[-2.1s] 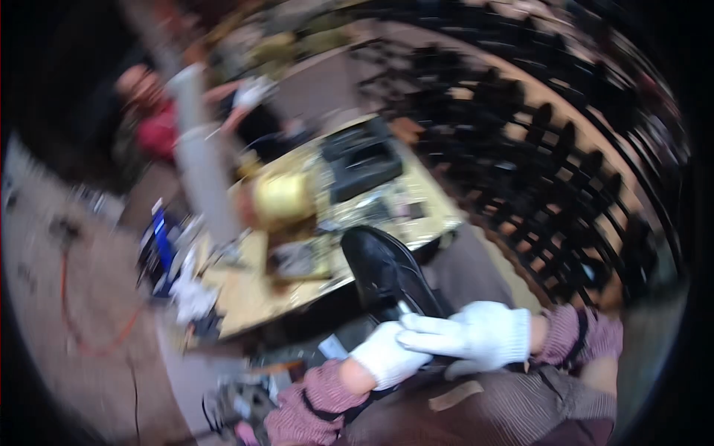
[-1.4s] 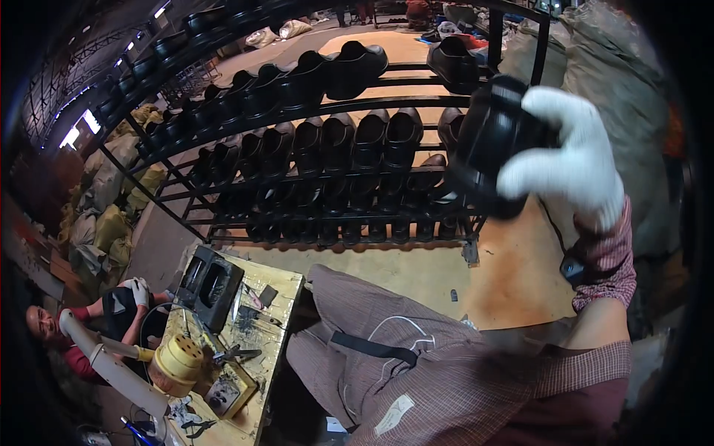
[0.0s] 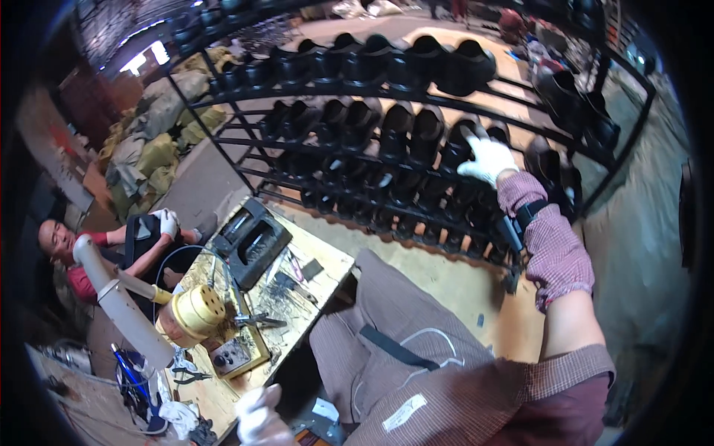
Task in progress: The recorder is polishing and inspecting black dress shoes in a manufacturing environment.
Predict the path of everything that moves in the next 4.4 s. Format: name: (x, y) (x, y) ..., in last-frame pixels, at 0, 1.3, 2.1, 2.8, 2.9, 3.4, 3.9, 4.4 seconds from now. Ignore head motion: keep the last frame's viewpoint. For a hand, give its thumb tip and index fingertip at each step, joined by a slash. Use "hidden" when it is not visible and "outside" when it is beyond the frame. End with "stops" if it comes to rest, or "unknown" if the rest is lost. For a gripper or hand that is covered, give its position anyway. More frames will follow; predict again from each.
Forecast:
black leather loafer: (459, 145) (222, 387) (218, 400) (207, 381) (202, 374) (210, 403) (200, 396) (250, 415)
black leather loafer: (496, 136) (344, 361) (346, 357) (344, 357) (345, 357) (332, 365) (334, 365) (358, 351)
left hand: (252, 444)/(259, 405) (213, 415)/(224, 377) (213, 407)/(216, 378) (191, 401)/(199, 374) (182, 392)/(193, 368) (200, 423)/(203, 385) (193, 422)/(191, 393) (250, 437)/(269, 389)
right hand: (465, 171)/(468, 134) (383, 359)/(366, 337) (385, 333)/(366, 314) (377, 335)/(357, 318) (378, 335)/(357, 318) (358, 351)/(335, 334) (369, 356)/(346, 339) (387, 341)/(357, 315)

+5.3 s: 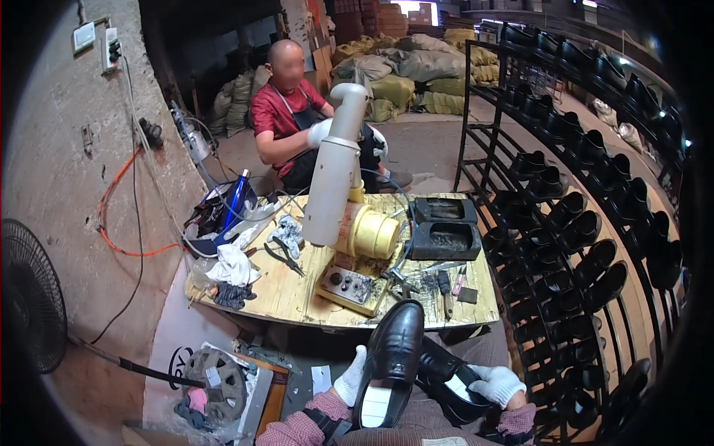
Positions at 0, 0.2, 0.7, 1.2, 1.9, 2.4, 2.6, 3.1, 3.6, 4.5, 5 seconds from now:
black leather loafer: (390, 362) (395, 367) (409, 356) (409, 356) (409, 356) (409, 356) (409, 356) (409, 356) (409, 356) (409, 356) hidden
black leather loafer: (448, 379) (465, 376) (475, 346) (338, 336) (328, 281) (318, 320) (319, 330) (371, 364) (395, 382) (387, 352) (400, 361)
small black-tipped polishing brush: (445, 291) (445, 291) (445, 291) (445, 291) (445, 291) (445, 291) (445, 291) (445, 291) (445, 291) (443, 287) (437, 320)
left hand: (355, 341)/(400, 353) (371, 343)/(413, 356) (385, 354)/(381, 342) (294, 337)/(367, 328) (294, 278)/(335, 268) (281, 315)/(334, 305) (288, 333)/(344, 323) (365, 358)/(398, 363) (382, 361)/(420, 376) (342, 335)/(410, 348) (373, 345)/(409, 358)
right hand: (470, 387)/(470, 368) (491, 398)/(494, 381) (496, 379)/(490, 358) (416, 385)/(415, 352) (461, 383)/(462, 356) (451, 382)/(456, 355) (453, 382)/(459, 356) (411, 387)/(406, 348) (440, 361)/(418, 333) (445, 311)/(453, 281) (464, 336)/(460, 313)

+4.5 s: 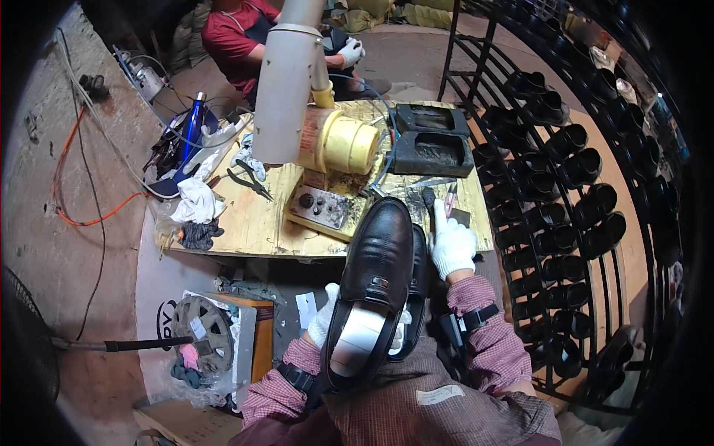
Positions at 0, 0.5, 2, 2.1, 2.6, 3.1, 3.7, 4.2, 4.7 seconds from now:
black leather loafer: (370, 290) (386, 299) (377, 302) (382, 307) (380, 310) (386, 317) (388, 321) (390, 313) (384, 296)
small black-tipped polishing brush: (431, 207) (430, 253) (406, 288) (444, 233) (491, 208) (412, 303) (451, 247) (473, 195) (451, 149)
left hand: (317, 271)/(397, 284) (353, 283)/(397, 293) (385, 305)/(400, 301) (390, 307)/(404, 303) (349, 304)/(376, 301) (362, 340)/(392, 300) (372, 344)/(402, 301) (367, 333)/(395, 296) (355, 312)/(373, 298)
right hand: (433, 234)/(442, 201) (460, 273)/(454, 244) (439, 288)/(441, 253) (444, 274)/(451, 238) (487, 232)/(496, 205) (450, 295)/(447, 274) (460, 285)/(463, 252) (483, 219)/(482, 198) (463, 155)/(463, 142)

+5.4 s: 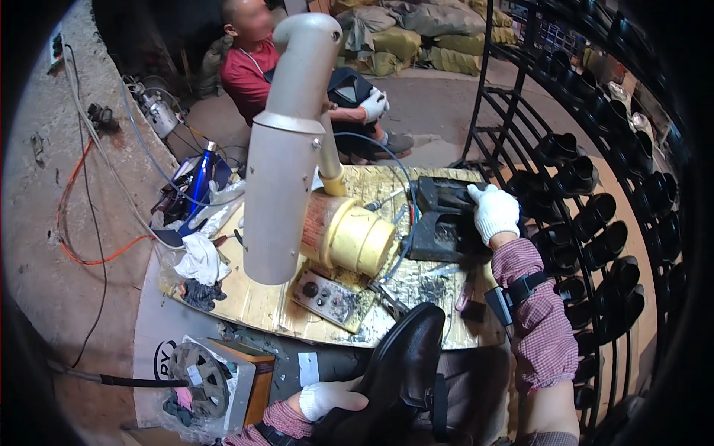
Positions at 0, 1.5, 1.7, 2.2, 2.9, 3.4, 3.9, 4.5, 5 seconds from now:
black leather loafer: (393, 377) (377, 440) (377, 437) (378, 422) (299, 406) (284, 344) (248, 281) (341, 385) (363, 412)
small black-tipped polishing brush: (460, 195) (416, 433) (418, 429) (509, 320) (446, 303) (434, 307) (434, 307) (438, 302) (412, 360)
left hand: (367, 401)/(382, 381) outside/(393, 401) outside/(393, 399) (333, 437)/(383, 404) (323, 414)/(348, 420) (270, 344)/(317, 338) (222, 280)/(251, 262) (303, 398)/(331, 396) (327, 427)/(370, 406)
right hand: (477, 202)/(475, 190) (465, 411)/(465, 384) (462, 413)/(457, 388) (526, 333)/(528, 301) (453, 318)/(459, 297) (442, 401)/(452, 373) (451, 389)/(466, 360) (448, 323)/(456, 291) (406, 387)/(417, 378)

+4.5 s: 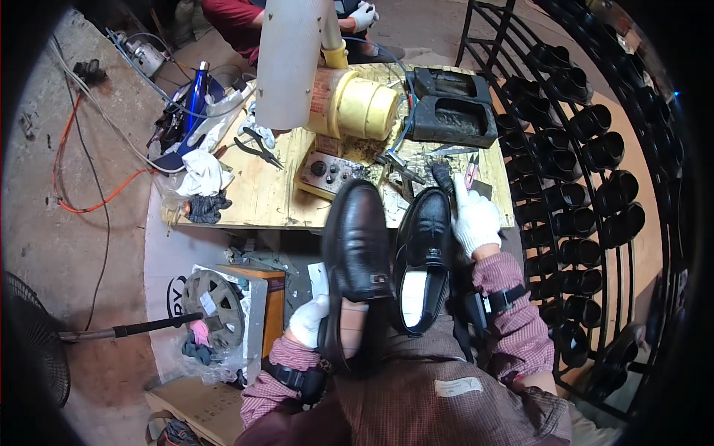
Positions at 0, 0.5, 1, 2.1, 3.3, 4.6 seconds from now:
black leather loafer: (423, 260) (423, 260) (423, 260) (492, 242) (638, 317) hidden
black leather loafer: (357, 273) (387, 286) (373, 282) (430, 280) (642, 280) hidden
black leather loafer: (614, 193) (614, 193) (614, 193) (614, 193) (614, 193) (330, 218)
black leather loafer: (620, 225) (620, 225) (620, 225) (620, 225) (620, 225) (436, 305)
small black-tipped polishing brush: (445, 183) (432, 218) (469, 183) hidden (457, 188) (457, 188)
left hand: (319, 294)/(348, 292) (351, 311)/(391, 289) (375, 297)/(401, 302) (432, 264)/(437, 245) (388, 303)/(387, 263) (266, 245)/(325, 209)
right hand: (456, 208)/(461, 175) (427, 256)/(436, 248) (465, 202)/(476, 184) (448, 294)/(453, 277) (622, 255)/(638, 237) (447, 349)/(449, 317)

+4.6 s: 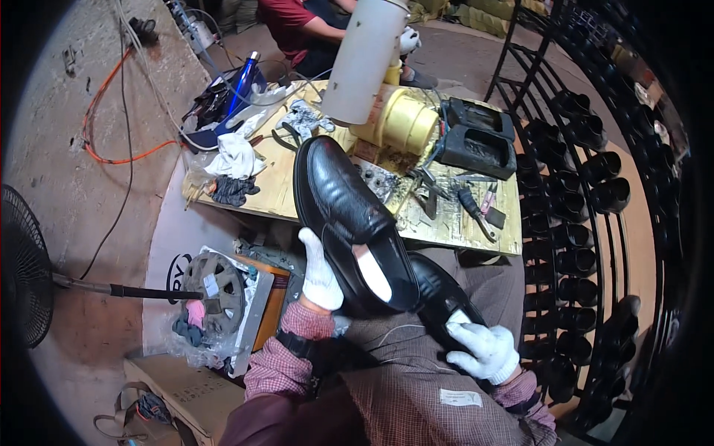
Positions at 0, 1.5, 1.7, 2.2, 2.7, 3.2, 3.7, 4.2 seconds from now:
black leather loafer: (351, 223) (351, 191) (353, 183) (330, 235) (385, 296) (394, 304) stops
black leather loafer: (446, 312) (443, 301) (443, 300) (490, 320) stops
small pale wiping pad: hidden hidden hidden hidden (497, 223) (461, 256) (445, 288) (443, 270)
left hand: (300, 228)/(356, 209) (298, 186)/(339, 157) (303, 180)/(341, 153) (291, 218)/(363, 213) (367, 264)/(397, 274) (396, 279)/(413, 284) (388, 281)/(408, 286) (382, 281)/(406, 289)
right hand: (450, 357)/(456, 326) (464, 330)/(477, 297) (464, 330)/(476, 297) (512, 248)/(518, 222) (495, 230)/(498, 214) (471, 280)/(459, 271) (463, 298)/(450, 290) (464, 279)/(451, 271)

